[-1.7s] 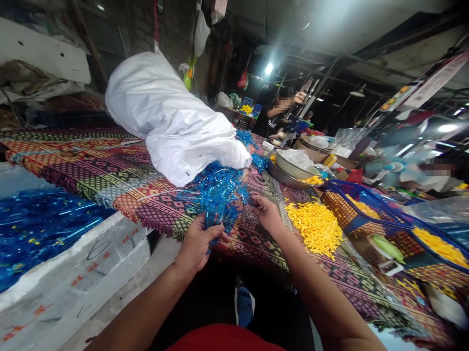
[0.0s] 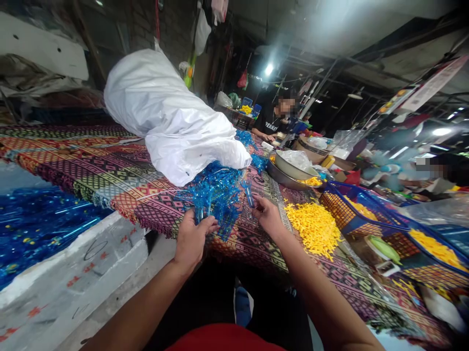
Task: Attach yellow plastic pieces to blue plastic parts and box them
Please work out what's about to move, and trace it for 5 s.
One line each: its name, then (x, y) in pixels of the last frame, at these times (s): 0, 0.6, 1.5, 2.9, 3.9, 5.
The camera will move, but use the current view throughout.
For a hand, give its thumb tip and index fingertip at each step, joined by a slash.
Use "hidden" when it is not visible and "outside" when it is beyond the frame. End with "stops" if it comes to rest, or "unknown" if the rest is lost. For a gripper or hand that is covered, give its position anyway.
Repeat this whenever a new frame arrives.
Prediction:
bunch of translucent blue plastic parts: (202, 205) (240, 212) hidden (367, 279) stops
left hand: (213, 215)/(208, 209) (241, 229)/(240, 216) (251, 240)/(253, 226) (234, 229)/(231, 209) (205, 208)/(208, 202) (209, 203)/(212, 193)
right hand: (250, 210)/(249, 197) (240, 225)/(237, 221) unknown

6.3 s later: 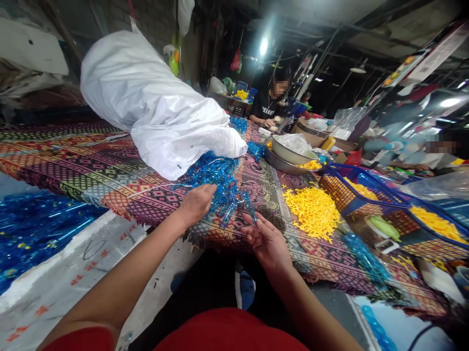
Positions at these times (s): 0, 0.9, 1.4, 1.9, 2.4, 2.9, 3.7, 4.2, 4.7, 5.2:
bunch of translucent blue plastic parts: hidden hidden hidden hidden (229, 190) (188, 184) (185, 182) (179, 185) (189, 191) (207, 204)
left hand: (211, 197)/(218, 191) (230, 214)/(230, 193) (230, 216)/(232, 194) (229, 209)/(230, 192) (232, 199)/(229, 183) (199, 190)/(194, 188) (194, 187)/(191, 187) (189, 188)/(185, 185) (198, 194)/(194, 191) (214, 206)/(214, 201)
right hand: (255, 221)/(256, 213) (247, 187)/(243, 179) (239, 187)/(231, 175) (244, 178)/(241, 168) (242, 189)/(229, 178) (235, 178)/(232, 174) (251, 173)/(249, 174) (255, 184)/(253, 182) (242, 189)/(240, 187) (227, 184)/(221, 185)

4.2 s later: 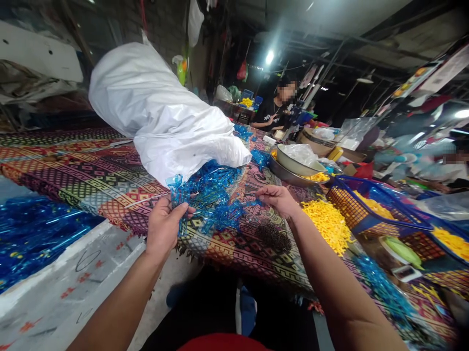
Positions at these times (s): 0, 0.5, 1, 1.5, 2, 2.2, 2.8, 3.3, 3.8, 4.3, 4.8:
bunch of translucent blue plastic parts: (178, 198) (187, 204) (207, 217) (207, 215) (186, 200) (185, 198) (184, 196) (187, 198) (189, 202) (223, 213) (241, 215)
left hand: (189, 202)/(184, 198) (198, 208)/(194, 205) (214, 222)/(214, 216) (213, 219)/(212, 214) (193, 205)/(191, 202) (196, 205)/(192, 201) (193, 202)/(190, 200) (195, 204)/(192, 201) (198, 207)/(195, 202) (229, 221)/(227, 210) (247, 244)/(240, 215)
right hand: (259, 199)/(257, 195) (245, 202)/(243, 200) (229, 196)/(223, 197) (230, 198)/(221, 192) (239, 194)/(226, 192) (237, 197)/(228, 198) (235, 191)/(232, 193) (233, 185)/(227, 187) (229, 187)/(229, 185) (230, 220)/(230, 209) (239, 230)/(242, 209)

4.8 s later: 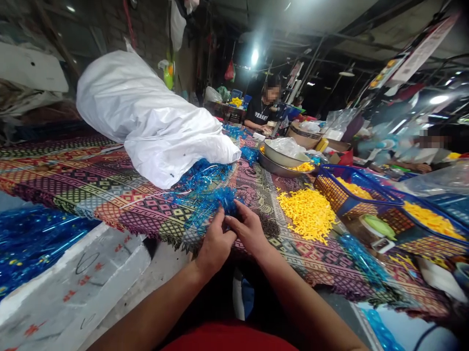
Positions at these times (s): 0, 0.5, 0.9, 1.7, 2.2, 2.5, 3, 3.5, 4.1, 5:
bunch of translucent blue plastic parts: (226, 203) (298, 227) (346, 242) (341, 246) stops
bunch of translucent blue plastic parts: hidden hidden hidden hidden hidden hidden (198, 198) (169, 192) (169, 191) (163, 189)
left hand: (234, 229)/(227, 204) (218, 222)/(213, 203) (220, 223)/(215, 205) (206, 215)/(203, 202) (201, 220)/(201, 208) (200, 218)/(199, 207) (195, 205)/(196, 200) (175, 198)/(175, 197) (175, 198)/(175, 196) (171, 198)/(170, 194)

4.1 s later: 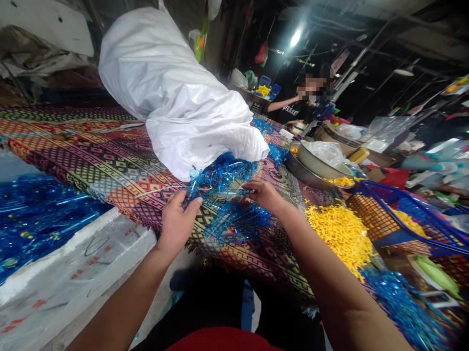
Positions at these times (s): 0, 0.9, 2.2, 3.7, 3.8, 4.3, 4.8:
bunch of translucent blue plastic parts: (192, 188) (186, 185) (184, 184) (209, 190) (204, 186) (199, 186) (200, 188)
left hand: (199, 199)/(198, 194) (195, 198)/(192, 192) (195, 198)/(192, 193) (212, 200)/(212, 197) (209, 198)/(207, 193) (204, 200)/(203, 196) (204, 200)/(202, 197)
right hand: (245, 195)/(240, 189) (230, 207)/(221, 206) (221, 191)/(226, 180) (262, 191)/(258, 191) (255, 201)/(250, 200) (249, 198)/(242, 195) (239, 200)/(236, 203)

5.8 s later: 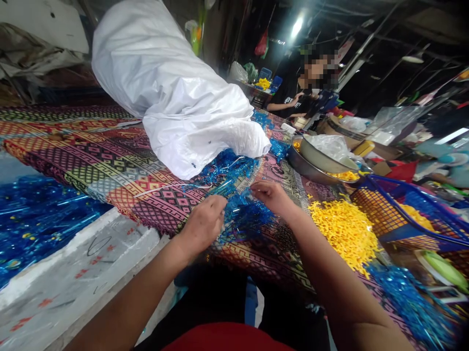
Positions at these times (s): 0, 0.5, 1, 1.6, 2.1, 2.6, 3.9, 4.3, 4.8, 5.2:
bunch of translucent blue plastic parts: (226, 199) (229, 190) (207, 172) (206, 170) (191, 175) (188, 177) (224, 184) (205, 173) stops
left hand: (220, 211)/(229, 209) (221, 208)/(230, 205) (214, 187)/(213, 181) (217, 186)/(214, 181) (206, 187)/(199, 185) (203, 188)/(199, 187) (224, 201)/(226, 198) (215, 189)/(211, 187) stops
right hand: (251, 191)/(246, 192) (247, 179)/(239, 175) (259, 166)/(258, 167) (233, 169)/(229, 175) (240, 176)/(236, 175) (241, 180)/(236, 173) (254, 180)/(251, 176) (248, 176)/(243, 167) (262, 181)/(259, 173) (289, 170)/(289, 169)

